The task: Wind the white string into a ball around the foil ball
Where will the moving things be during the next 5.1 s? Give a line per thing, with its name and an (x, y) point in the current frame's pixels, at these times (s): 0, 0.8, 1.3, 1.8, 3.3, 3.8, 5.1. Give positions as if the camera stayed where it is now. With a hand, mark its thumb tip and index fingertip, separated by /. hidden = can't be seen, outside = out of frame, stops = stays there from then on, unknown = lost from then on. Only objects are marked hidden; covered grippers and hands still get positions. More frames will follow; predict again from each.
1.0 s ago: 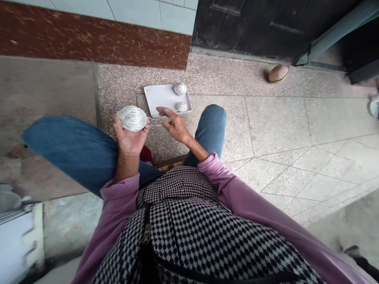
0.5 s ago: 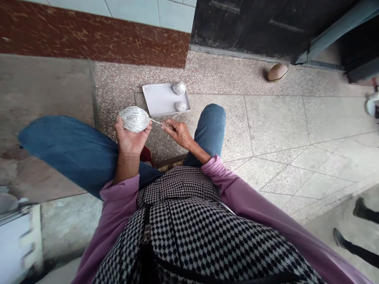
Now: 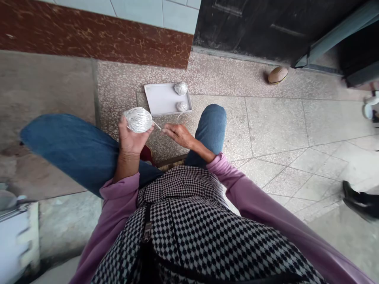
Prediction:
large white string ball: (138, 120) (103, 112) (92, 117) (134, 118) (147, 122) (141, 123) (134, 122)
left hand: (120, 108)/(135, 112) (69, 102)/(97, 108) (55, 112)/(84, 114) (121, 111)/(128, 112) (137, 114)/(140, 115) (125, 112)/(137, 117) (103, 107)/(135, 112)
right hand: (153, 127)/(165, 133) (213, 56)/(221, 82) unknown

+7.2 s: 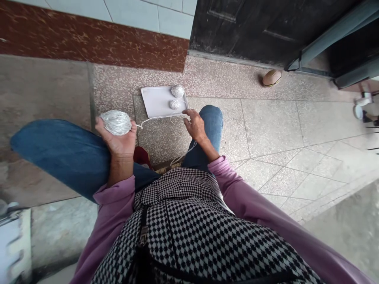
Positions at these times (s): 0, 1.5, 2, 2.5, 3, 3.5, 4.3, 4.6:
large white string ball: (116, 122) (109, 124) (103, 125) (118, 122) (117, 125) (115, 124) (142, 126) (152, 128)
left hand: (85, 109)/(108, 116) (69, 113)/(109, 118) (54, 116)/(101, 120) (95, 112)/(112, 119) (98, 114)/(114, 122) (94, 116)/(118, 123) (130, 115)/(139, 122) (156, 127)/(151, 128)
right hand: (180, 118)/(179, 117) (166, 121)/(177, 130) (313, 64)/(311, 92) (268, 91)/(265, 86) (137, 137)/(141, 136) (188, 128)/(197, 135) (147, 143)/(159, 148) (146, 142)/(162, 144)

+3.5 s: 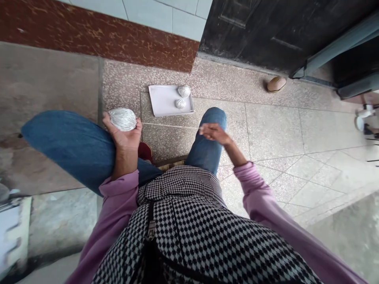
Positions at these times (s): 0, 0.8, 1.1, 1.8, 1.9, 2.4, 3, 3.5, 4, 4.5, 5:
large white string ball: (123, 119) (148, 123) (158, 125) (170, 131) (169, 131) (160, 124) (168, 130) (160, 126) (159, 124) (158, 123) (149, 118)
left hand: (104, 109)/(125, 118) (138, 111)/(145, 118) (162, 124)/(157, 125) (171, 134)/(169, 127) (170, 134)/(169, 127) (163, 126)/(156, 121) (161, 126)/(166, 127) (164, 127)/(156, 122) unknown
right hand: (193, 127)/(202, 135) (152, 139)/(163, 145) (152, 138)/(167, 141) (162, 114)/(179, 125) (162, 113)/(179, 124) (157, 139)/(168, 146) (163, 118)/(177, 130) (154, 141)/(168, 147) (162, 116)/(178, 128) (159, 134)/(168, 142) (166, 128)/(170, 139)

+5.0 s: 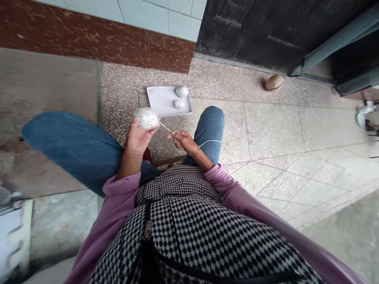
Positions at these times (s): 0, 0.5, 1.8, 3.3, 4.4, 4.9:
large white string ball: (147, 118) (125, 113) (153, 124) (166, 132) (156, 125) (165, 132)
left hand: (136, 114)/(145, 116) (116, 107)/(120, 112) (157, 124)/(153, 122) (164, 126)/(167, 126) (157, 123)/(154, 120) (163, 129)/(166, 128)
right hand: (164, 128)/(169, 139) (232, 115)/(236, 123) (150, 129)/(162, 136) (160, 112)/(178, 124) (155, 139)/(166, 145) (159, 109)/(176, 120)

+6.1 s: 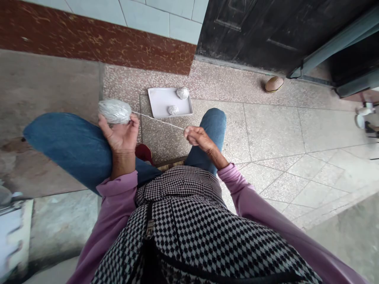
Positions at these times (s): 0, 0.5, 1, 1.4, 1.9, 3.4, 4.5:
large white string ball: (115, 111) (116, 111) (121, 112) (127, 113) hidden hidden (119, 121)
left hand: (87, 105)/(113, 106) (86, 105)/(110, 108) (101, 108)/(117, 112) (113, 108)/(123, 114) unknown
right hand: (182, 125)/(187, 136) (221, 93)/(223, 98) (131, 120)/(142, 129) (153, 131)/(162, 140) (160, 108)/(170, 120) (158, 115)/(169, 128) (241, 79)/(240, 83)

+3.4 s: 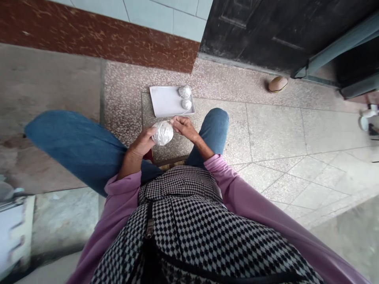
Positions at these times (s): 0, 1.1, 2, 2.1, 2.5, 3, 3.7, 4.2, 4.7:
large white string ball: hidden (120, 119) (111, 121) (110, 121) (114, 121) (139, 119) (165, 132) (160, 127) (167, 135)
right hand: (159, 114)/(171, 127) (245, 79)/(244, 82) (302, 50)/(295, 57) (313, 38)/(303, 56) (282, 74)/(271, 79) (147, 129)/(157, 134) (158, 113)/(173, 125) (157, 142)/(169, 149) (158, 114)/(176, 124)

